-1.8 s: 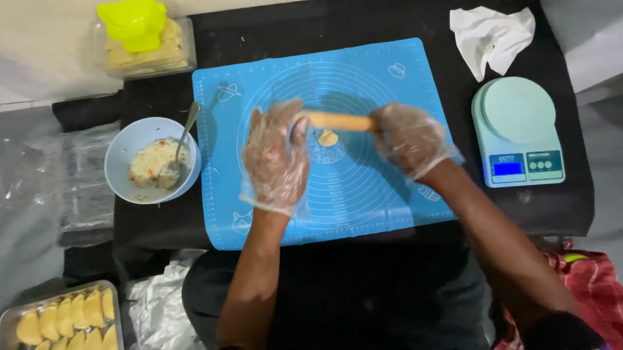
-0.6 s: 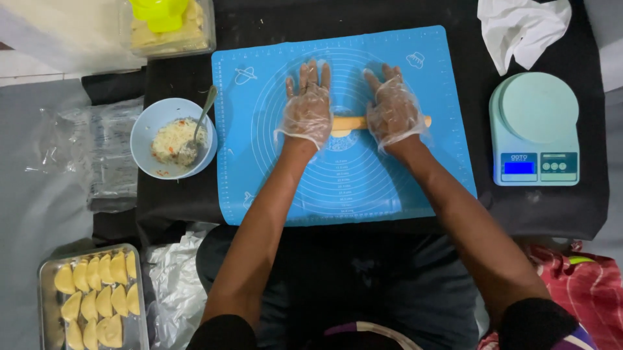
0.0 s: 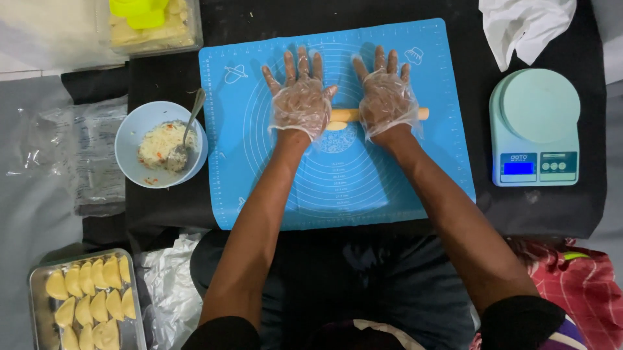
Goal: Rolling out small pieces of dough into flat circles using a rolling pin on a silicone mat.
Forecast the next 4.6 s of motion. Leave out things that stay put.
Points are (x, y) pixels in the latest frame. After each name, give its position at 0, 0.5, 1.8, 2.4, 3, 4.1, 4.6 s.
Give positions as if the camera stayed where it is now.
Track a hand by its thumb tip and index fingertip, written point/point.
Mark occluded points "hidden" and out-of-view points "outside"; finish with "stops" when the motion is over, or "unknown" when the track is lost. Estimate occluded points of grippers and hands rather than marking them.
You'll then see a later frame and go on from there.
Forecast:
wooden rolling pin: (362, 115) (360, 107) (358, 118) (357, 123) (359, 125) (358, 133) (360, 156)
small piece of dough: (337, 124) (337, 124) (337, 124) (337, 124) (333, 131) (336, 133) (335, 137)
left hand: (336, 86)/(315, 52) (331, 76)/(312, 46) (344, 102)/(322, 68) (336, 105)/(319, 64) (336, 106)/(327, 106) (324, 105)/(315, 115) (311, 121)/(308, 107)
right hand: (371, 95)/(356, 56) (365, 96)/(355, 48) (347, 106)/(353, 75) (343, 122)/(347, 88) (342, 124)/(346, 90) (347, 138)/(344, 105) (360, 164)/(346, 138)

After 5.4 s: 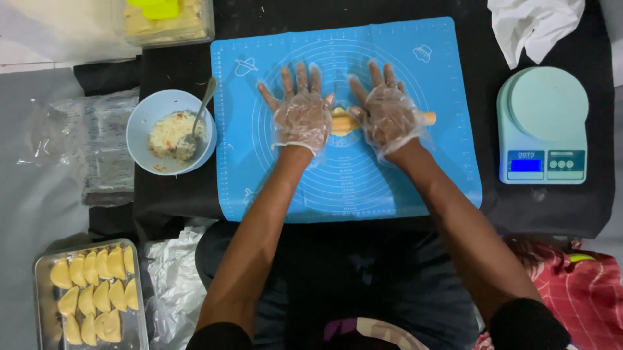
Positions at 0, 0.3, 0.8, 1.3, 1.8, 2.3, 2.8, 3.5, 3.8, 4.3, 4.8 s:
wooden rolling pin: (368, 122) (366, 116) (364, 113) (365, 121) (366, 118) (366, 101) (363, 101) (361, 109) (362, 111) (362, 115) (363, 127)
left hand: (333, 94)/(314, 64) (336, 86)/(318, 53) (354, 124)/(330, 69) (352, 148)/(335, 82) (346, 94)/(325, 59) (337, 68)/(319, 38) (335, 73)/(317, 42) (340, 101)/(338, 98) (327, 92)/(331, 104) (344, 98)/(340, 103) (338, 92)/(338, 103)
right hand: (348, 107)/(349, 75) (356, 88)/(358, 59) (361, 96)/(356, 56) (357, 98)/(361, 67) (355, 92)/(362, 60) (358, 69)/(358, 35) (351, 74)/(358, 37) (349, 90)/(357, 56) (348, 95)/(362, 61) (345, 104)/(358, 68) (351, 131)/(354, 93)

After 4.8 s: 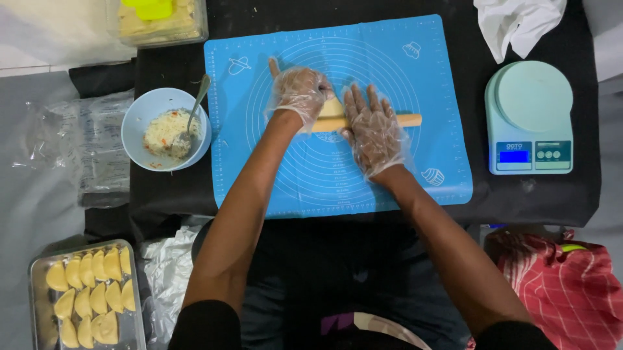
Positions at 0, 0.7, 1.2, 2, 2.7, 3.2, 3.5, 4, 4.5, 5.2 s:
wooden rolling pin: (354, 122) (362, 121) (352, 102) (349, 92) (350, 89) (348, 75) (347, 73) (347, 97) (348, 109) (343, 108)
left hand: (330, 89)/(330, 101) (322, 80)/(311, 67) (323, 77)/(304, 46) (320, 64)/(298, 36) (317, 61)/(299, 34) (311, 39)/(294, 15) (313, 42)/(294, 14) (316, 80)/(300, 51) (310, 111)/(305, 81) (319, 112)/(312, 94)
right hand: (343, 127)/(345, 90) (353, 120)/(358, 116) (336, 87)/(334, 60) (353, 68)/(339, 34) (367, 65)/(344, 27) (345, 36)/outside (345, 67)/(347, 37) (352, 112)/(343, 86) (362, 135)/(348, 111) (353, 121)/(343, 105)

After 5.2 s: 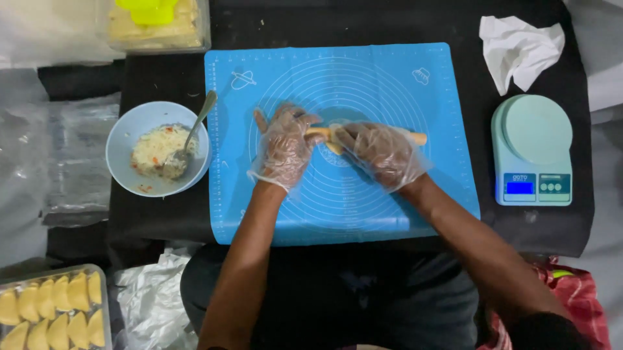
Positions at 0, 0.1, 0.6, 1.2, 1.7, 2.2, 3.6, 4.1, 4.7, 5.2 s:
wooden rolling pin: (356, 136) (355, 136) (352, 133) (349, 133) (344, 140) (326, 153) (276, 106) stops
small piece of dough: (336, 141) (337, 142) (337, 141) (348, 137) (345, 134) (339, 139) (370, 164) (385, 161) (376, 157) (368, 155)
left hand: (327, 137)/(321, 118) (323, 141)/(318, 123) (320, 135)/(315, 126) (323, 131)/(323, 123) (306, 119)/(309, 107) (271, 99)/(270, 98) (342, 128)/(339, 113) (387, 152)/(391, 137) (387, 177)/(392, 135) (381, 157)/(376, 129)
right hand: (360, 147)/(350, 129) (361, 147)/(348, 130) (346, 136)/(338, 124) (347, 116)/(347, 108) (349, 110)/(356, 111) (342, 151)/(334, 126) (378, 148)/(370, 155) (392, 147)/(387, 143) (367, 162)/(366, 151) (367, 148)/(368, 150)

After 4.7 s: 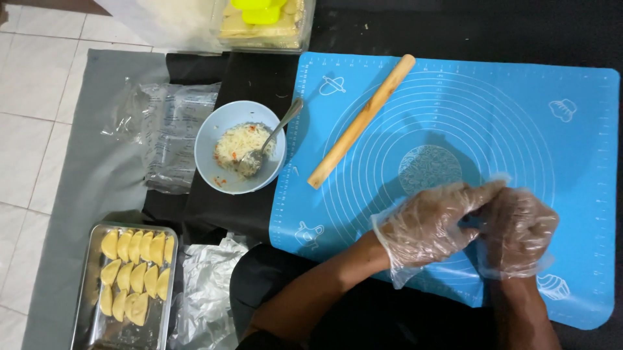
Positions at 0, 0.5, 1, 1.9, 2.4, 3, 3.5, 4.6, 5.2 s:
small piece of dough: (475, 197) (470, 190) (452, 185) (457, 181) (453, 184) (457, 184) (460, 190) (540, 284) (507, 279)
left hand: (480, 230)/(501, 181) (478, 206)/(481, 171) (451, 181)/(434, 189) (459, 185)/(450, 185) (451, 181)/(438, 201) (476, 196)/(461, 188) (502, 207)/(494, 196) (553, 346)/(541, 264) (551, 326)/(540, 256)
right hand: (458, 207)/(459, 192) (460, 187)/(461, 191) (435, 188)/(442, 186) (436, 184)/(445, 182) (439, 202)/(442, 167) (451, 185)/(461, 175) (449, 193)/(449, 199) (560, 279)/(523, 268) (497, 290)/(505, 266)

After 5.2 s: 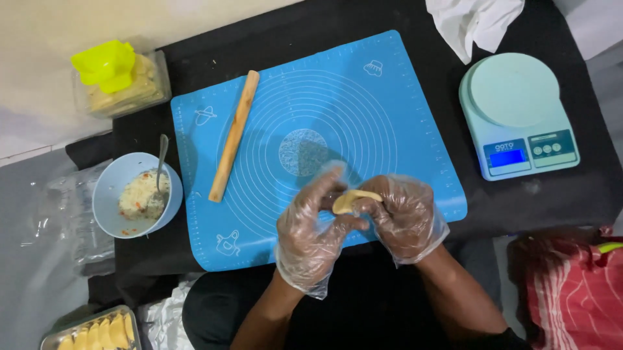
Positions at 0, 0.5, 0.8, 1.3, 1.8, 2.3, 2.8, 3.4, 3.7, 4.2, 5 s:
small piece of dough: (354, 200) (346, 190) (336, 184) (318, 180) (331, 175) (341, 183) (341, 178) (331, 183) (337, 182) (339, 175) (321, 163)
left hand: (373, 215)/(342, 171) (348, 195)/(335, 182) (340, 186)/(332, 181) (310, 169)/(307, 166) (351, 180)/(335, 161) (358, 186)/(345, 177) (330, 179)/(328, 166) (319, 176)/(321, 182) (346, 177)/(336, 171) (326, 172)/(330, 169) (307, 154)/(316, 158)
right hand: (347, 210)/(354, 192) (345, 186)/(362, 189) (348, 203)/(335, 164) (305, 215)/(312, 161) (337, 192)/(334, 156) (348, 180)/(345, 164) (335, 183)/(337, 176) (317, 182)/(326, 175) (345, 170)/(349, 177) (353, 162)/(344, 140) (330, 156)/(334, 153)

